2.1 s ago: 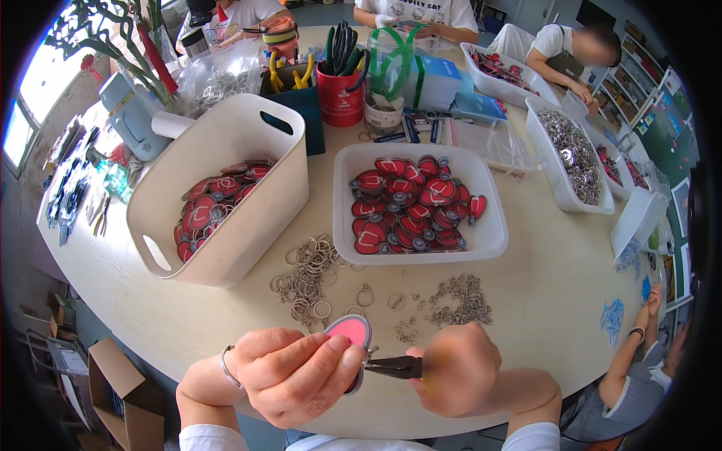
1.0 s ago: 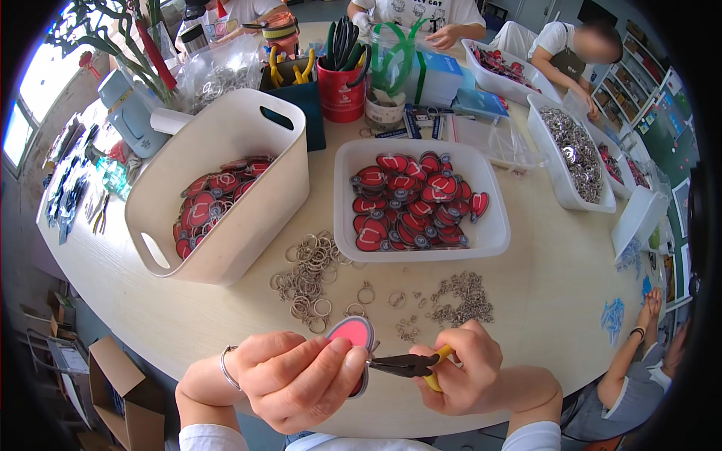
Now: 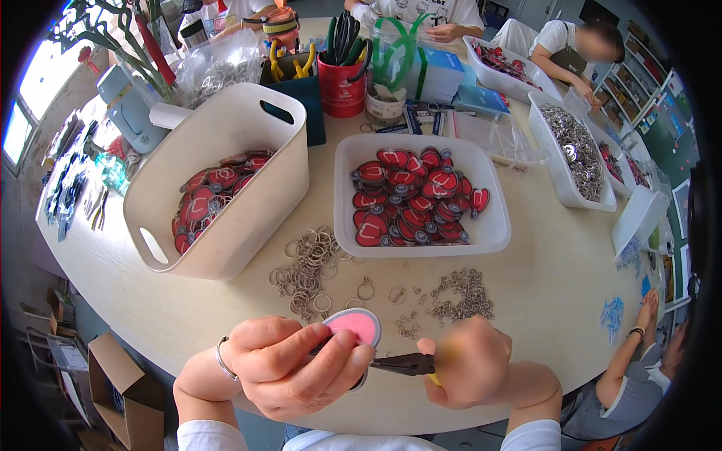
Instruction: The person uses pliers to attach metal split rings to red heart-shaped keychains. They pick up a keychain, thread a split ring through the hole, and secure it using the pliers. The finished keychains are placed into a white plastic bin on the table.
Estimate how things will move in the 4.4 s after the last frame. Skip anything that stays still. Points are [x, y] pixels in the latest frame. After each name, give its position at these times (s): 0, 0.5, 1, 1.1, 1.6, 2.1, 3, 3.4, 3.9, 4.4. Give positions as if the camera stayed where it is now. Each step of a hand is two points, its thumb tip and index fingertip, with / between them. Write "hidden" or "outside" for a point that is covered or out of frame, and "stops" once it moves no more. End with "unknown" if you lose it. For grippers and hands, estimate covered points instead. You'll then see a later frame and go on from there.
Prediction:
yellow-handled pliers: [422, 364] [380, 304] [415, 269] [455, 228] [482, 205] [450, 245] [405, 262] [418, 277] [404, 302] [427, 293]
red heart keychain: [351, 341] [131, 191] [203, 205] hidden hidden hidden hidden hidden hidden hidden
red heart keychain: hidden hidden hidden hidden hidden [382, 202] [335, 258] [358, 280] [378, 324] [372, 303]
left hand: [336, 339]/[360, 346] [143, 170]/[136, 163] [218, 190]/[207, 166] [305, 243]/[314, 224] [405, 218]/[422, 215] [370, 208]/[366, 202] [336, 256]/[329, 240] [372, 295]/[376, 290] [393, 325]/[391, 317] [392, 323]/[390, 316]
right hand: [426, 350]/[451, 365] [384, 326]/[394, 315] [407, 286]/[415, 284] [437, 254]/[442, 248] [466, 229]/[468, 218] [440, 267]/[444, 262] [424, 275]/[421, 268] [415, 297]/[419, 291] [405, 320]/[411, 309] [398, 324]/[406, 315]

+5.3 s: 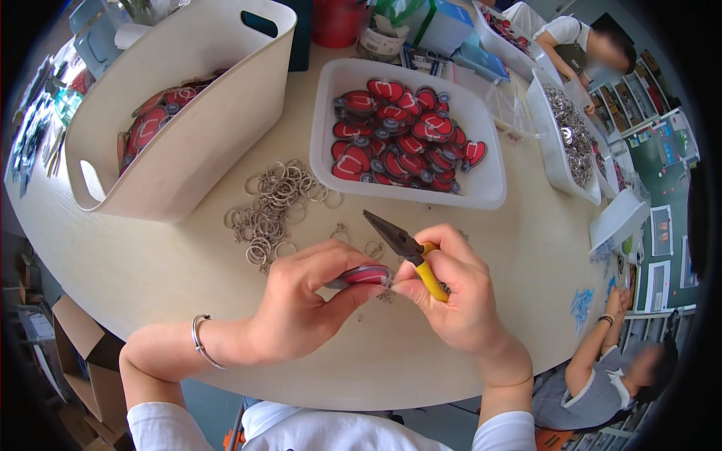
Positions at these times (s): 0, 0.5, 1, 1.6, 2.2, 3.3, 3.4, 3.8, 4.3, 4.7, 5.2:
yellow-handled pliers: [411, 250] [402, 253] [411, 251] [376, 222] [377, 229] [494, 250] [496, 255] [507, 265] [526, 267] [451, 306] [442, 312]
red heart keychain: [363, 276] [359, 281] [363, 282] [321, 239] [342, 253] [376, 306] [376, 307] [377, 305] [372, 301] [341, 301] [333, 307]
metal split ring with chain: [373, 249] [373, 249] [373, 249] [376, 253] [382, 258] [429, 301] [430, 304] [435, 311] [446, 312] [371, 282] hidden
left hand: [372, 291]/[375, 272] [370, 295]/[373, 280] [359, 279]/[365, 269] [334, 243]/[329, 227] [353, 259]/[355, 246] [390, 321]/[390, 315] [391, 320]/[391, 315] [393, 320]/[390, 315] [388, 313]/[385, 307] [315, 282]/[359, 282] [301, 289]/[352, 290]
right hand: [394, 284]/[409, 275] [391, 286]/[410, 275] [388, 279]/[404, 270] [382, 259]/[390, 240] [388, 266]/[393, 246] [426, 307]/[434, 294] [429, 308]/[436, 296] [436, 318]/[442, 301] [452, 319]/[455, 299] [414, 350]/[468, 320] [421, 331]/[467, 323]

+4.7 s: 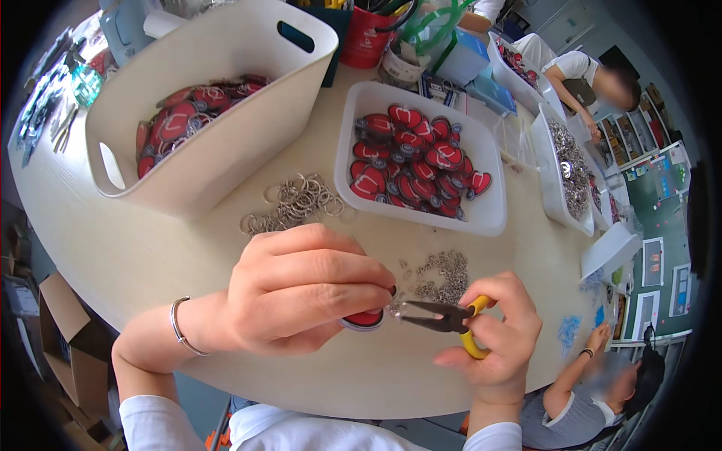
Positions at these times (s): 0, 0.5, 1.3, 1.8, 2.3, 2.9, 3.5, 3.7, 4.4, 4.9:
yellow-handled pliers: [453, 319] [445, 325] [417, 340] [415, 341] [408, 349] [407, 358] stops
red heart keychain: [364, 308] [359, 312] [353, 316] [344, 328] [346, 341] [348, 353] [349, 355] [347, 356] [351, 357] [357, 360]
left hand: [341, 290]/[383, 292] [329, 295]/[379, 298] [323, 311]/[364, 298] [328, 324]/[345, 324] [334, 345]/[360, 335] [336, 366]/[361, 342] [342, 356]/[361, 358] [338, 356]/[359, 357] [338, 356]/[365, 358] [343, 358]/[366, 365]
right hand: [419, 357]/[467, 333] [425, 341]/[466, 335] [382, 350]/[427, 354] [389, 376]/[432, 358] [386, 383]/[420, 364] [381, 385]/[426, 370] [382, 395]/[438, 382] [385, 402]/[433, 378] [388, 397]/[436, 376] [381, 374]/[418, 364]

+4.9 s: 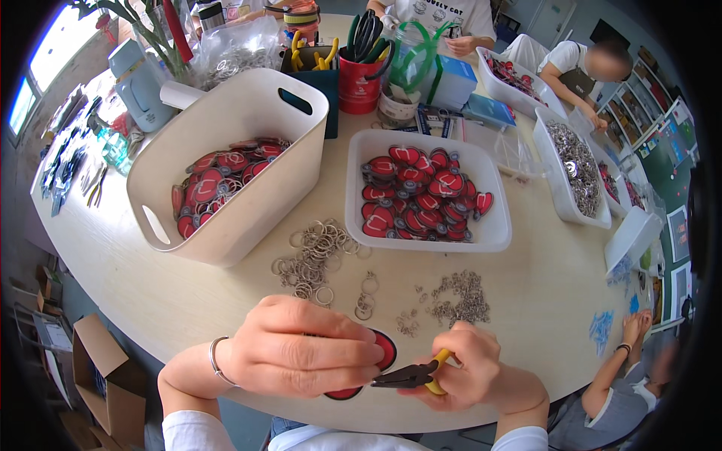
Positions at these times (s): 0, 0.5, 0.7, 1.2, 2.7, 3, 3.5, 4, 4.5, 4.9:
yellow-handled pliers: [419, 374] [421, 370] [422, 371] [424, 329] [493, 223] [431, 296] [372, 330] [399, 309] [406, 287] [391, 309]
red heart keychain: [362, 364] [356, 362] [358, 362] [345, 309] hidden hidden hidden hidden hidden hidden
red heart keychain: hidden hidden hidden hidden hidden [379, 190] [310, 258] [373, 265] [360, 256] [367, 264]
left hand: [353, 364]/[367, 367] [346, 359]/[357, 366] [347, 360]/[359, 365] [307, 301]/[324, 299] [426, 222]/[436, 218] [361, 189]/[365, 157] [295, 281]/[292, 233] [375, 269]/[368, 242] [363, 255]/[353, 234] [376, 267]/[373, 254]
right hand: [397, 385]/[431, 374] [403, 383]/[418, 360] [403, 379]/[433, 367] [399, 359]/[423, 338] [468, 239]/[467, 237] [425, 322]/[429, 314] [389, 343]/[392, 334] [413, 330]/[416, 315] [415, 314]/[421, 304] [408, 328]/[415, 317]

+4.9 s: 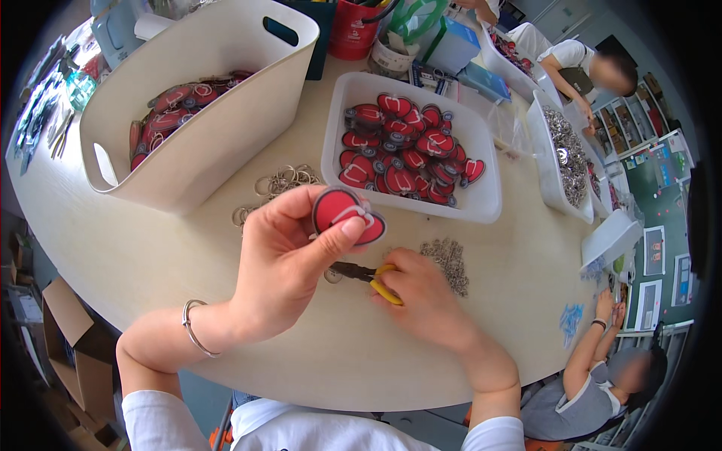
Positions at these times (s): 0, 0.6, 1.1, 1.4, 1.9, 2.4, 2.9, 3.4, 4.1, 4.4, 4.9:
yellow-handled pliers: [363, 273] [417, 251] [402, 261] [408, 254] [414, 243] [409, 225] [338, 244] [379, 221] [494, 266] [487, 274] [538, 259]
red heart keychain: [346, 218] [373, 282] [370, 289] [371, 290] [376, 289] [361, 260] [306, 220] [344, 231] [382, 317] [378, 312] [389, 311]
metal split ring with chain: [333, 274] hidden hidden hidden hidden hidden [332, 270] [359, 278] [426, 295] [432, 268] [453, 289]
left hand: [358, 222]/[354, 206] [387, 299]/[388, 284] [384, 302]/[384, 280] [385, 304]/[380, 286] [378, 293]/[380, 282] [357, 268]/[364, 256] [321, 223]/[316, 198] [348, 242]/[353, 225] [391, 328]/[397, 318] [394, 328]/[397, 313] [397, 328]/[406, 316]
right hand: [381, 296]/[389, 284] [406, 291]/[416, 284] [403, 293]/[421, 285] [401, 295]/[415, 287] [400, 285]/[411, 278] [382, 265]/[393, 257] [341, 276]/[352, 264] [367, 250]/[381, 244] [426, 295]/[439, 280] [438, 274]/[446, 272] [437, 294]/[457, 286]

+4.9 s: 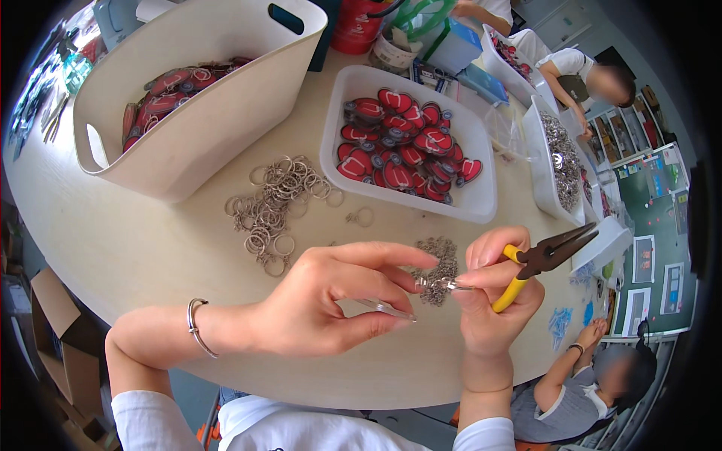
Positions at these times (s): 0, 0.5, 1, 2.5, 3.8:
yellow-handled pliers: [539, 258] [536, 286] [541, 294] [559, 301] [516, 271]
red heart keychain: [388, 308] [390, 317] [389, 313] hidden [399, 330]
metal split ring with chain: [458, 285] [449, 327] [448, 337] [463, 344] [457, 310]
right hand: [437, 291]/[458, 284] [429, 333]/[446, 321] [432, 344]/[449, 334] [443, 353]/[462, 340] [419, 333]/[454, 322]

